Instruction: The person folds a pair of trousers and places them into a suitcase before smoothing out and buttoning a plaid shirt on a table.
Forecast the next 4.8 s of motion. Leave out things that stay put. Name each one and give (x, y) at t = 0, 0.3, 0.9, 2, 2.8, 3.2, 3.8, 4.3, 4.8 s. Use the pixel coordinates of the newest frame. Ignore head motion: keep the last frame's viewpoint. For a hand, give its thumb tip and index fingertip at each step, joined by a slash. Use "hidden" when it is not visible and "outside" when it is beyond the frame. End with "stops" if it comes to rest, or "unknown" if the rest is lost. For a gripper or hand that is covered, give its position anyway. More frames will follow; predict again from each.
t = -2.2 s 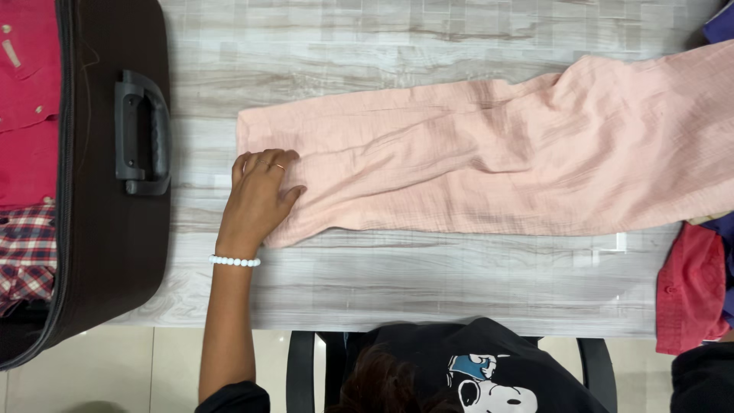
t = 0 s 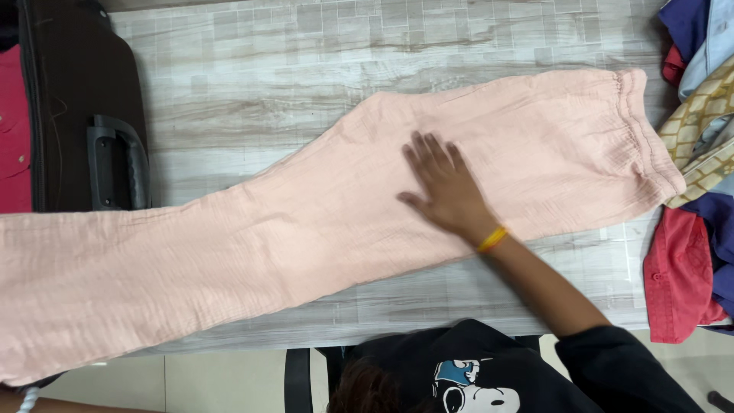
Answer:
pale pink trousers: (361, 201) (348, 199) (436, 176) (441, 169) (446, 174) (418, 180) (476, 187) (498, 193) (492, 191)
right hand: (398, 195)/(406, 142) (387, 196)/(392, 155) (377, 182)/(380, 173) (389, 108)/(401, 68) (562, 108)/(586, 84) (575, 118)/(598, 93) (539, 161)/(513, 164) (596, 167)/(609, 146) (514, 148)/(547, 112)

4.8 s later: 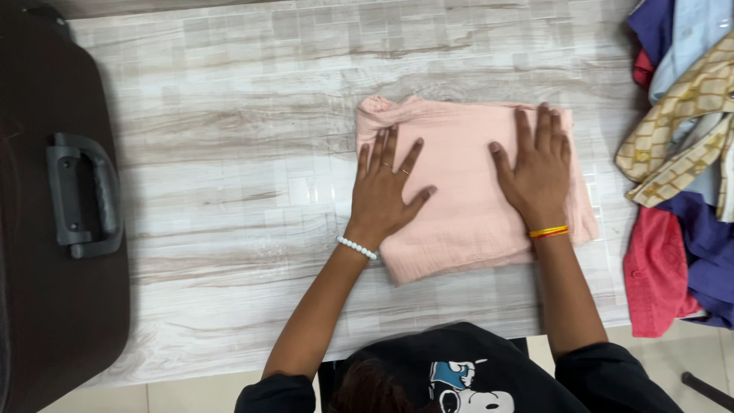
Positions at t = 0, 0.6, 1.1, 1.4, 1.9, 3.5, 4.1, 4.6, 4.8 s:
pale pink trousers: (473, 187) (471, 185) (449, 217) (291, 267) outside hidden hidden hidden outside
peach and red plaid shirt: hidden hidden hidden hidden hidden outside outside (604, 124) (486, 191)
left hand: (438, 187)/(420, 138) (415, 164)/(358, 127) (403, 213)/(372, 183) (277, 215)/(235, 165) outside (213, 178)/(205, 152) (366, 171)/(367, 153) (375, 171)/(370, 149) (349, 165)/(344, 147)
right hand: (492, 144)/(521, 108) (509, 148)/(558, 115) (509, 193)/(550, 176) (416, 181)/(441, 132) outside (628, 135)/(640, 121) outside (346, 115)/(346, 103) (288, 217)/(280, 199)

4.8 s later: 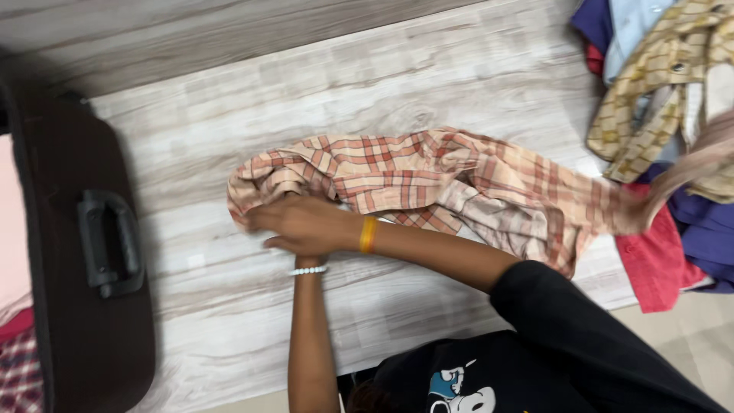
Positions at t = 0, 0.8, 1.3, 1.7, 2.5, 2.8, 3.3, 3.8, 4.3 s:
peach and red plaid shirt: (442, 189) (361, 180) (341, 173) (335, 178) (344, 196) (408, 176) (382, 172) (385, 189) (393, 179)
left hand: (324, 186)/(318, 172) (153, 161)/(171, 159) (313, 259)/(279, 220) (323, 249)/(311, 239) (138, 196)/(136, 195) (67, 61)/(56, 50) (375, 244)/(371, 212) (347, 292)/(334, 254) (351, 259)/(334, 262)

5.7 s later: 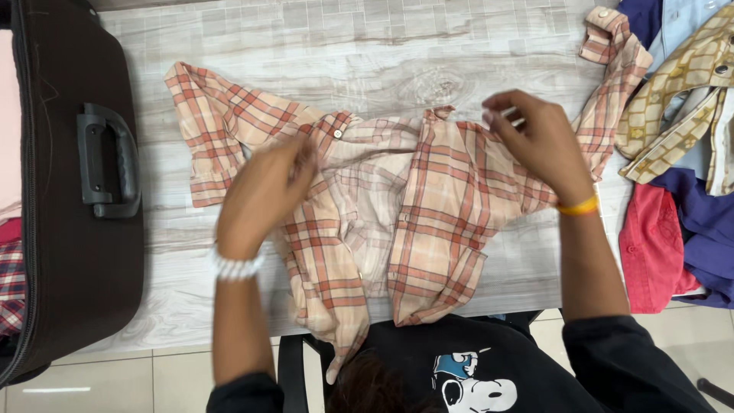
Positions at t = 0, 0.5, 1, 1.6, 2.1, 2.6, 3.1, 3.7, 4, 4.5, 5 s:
peach and red plaid shirt: (390, 212) (401, 190) (422, 151) (417, 158) (416, 147) (422, 129) (411, 149) (415, 148) (416, 145) (410, 152) (408, 148)
left hand: (315, 165)/(313, 153) (351, 98)/(351, 90) (377, 125)/(373, 100) (388, 85)/(366, 69) (374, 67)/(367, 60) (418, 79)/(423, 55) (420, 85)/(417, 67) (416, 75)/(417, 70) (409, 69)/(408, 56) (416, 69)/(416, 57) (415, 67)/(416, 53)
right hand: (487, 127)/(490, 112) (529, 102)/(530, 90) (505, 93)/(503, 80) (459, 70)/(468, 55) (449, 69)/(456, 68) (459, 50)/(453, 49) (464, 63)/(474, 55) (441, 72)/(439, 55) (438, 69)/(437, 55) (432, 73)/(431, 63) (431, 73)/(434, 61)

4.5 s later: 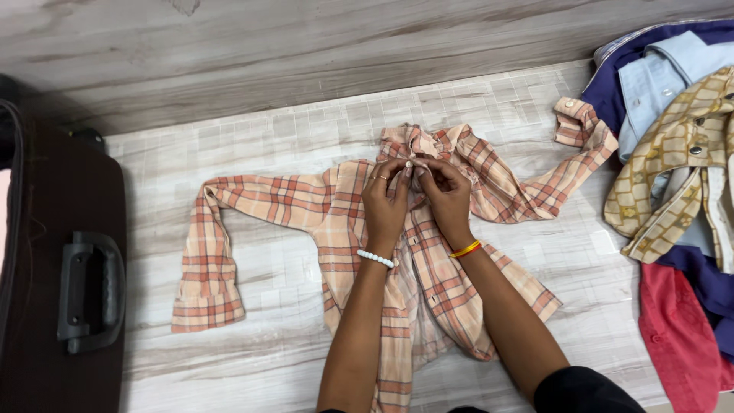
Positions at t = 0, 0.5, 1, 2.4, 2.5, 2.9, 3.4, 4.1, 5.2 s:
left hand: (406, 171)/(405, 161) (405, 169)/(405, 158) (403, 175)/(407, 158) (392, 169)/(395, 163) (391, 168)/(395, 163) (396, 169)/(398, 162) (401, 171)/(398, 164) (397, 171)/(382, 166) (430, 193)/(431, 176)
right hand: (420, 172)/(418, 163) (419, 171)/(421, 161) (419, 171)/(418, 164) (403, 170)/(408, 159) (403, 170)/(408, 159) (407, 172)/(412, 159) (413, 172)/(416, 163) (406, 173)/(410, 165) (448, 150)/(441, 148)

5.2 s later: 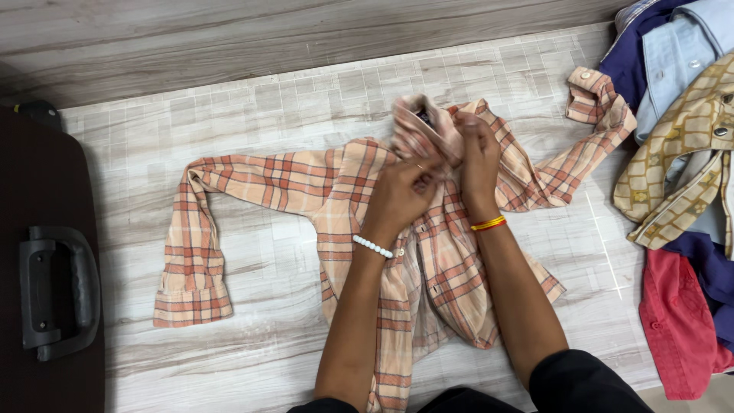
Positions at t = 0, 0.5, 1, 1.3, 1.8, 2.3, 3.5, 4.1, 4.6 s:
peach and red plaid shirt: (413, 232) (413, 232) (413, 230) (415, 229) (421, 223) (403, 209) (400, 213) stops
left hand: (438, 176)/(440, 158) (396, 141)/(385, 132) (390, 147)/(399, 144) (410, 151)/(396, 139) (386, 144)/(359, 108) (332, 128)/(320, 105) (381, 163)/(381, 159) stops
right hand: (459, 127)/(451, 125) (431, 161)/(435, 148) (477, 119)/(464, 138) (459, 129)/(457, 133) (464, 124)/(458, 109) (471, 143)/(471, 134) (402, 166)/(405, 159) (399, 165)/(397, 159) (397, 164)/(396, 160)

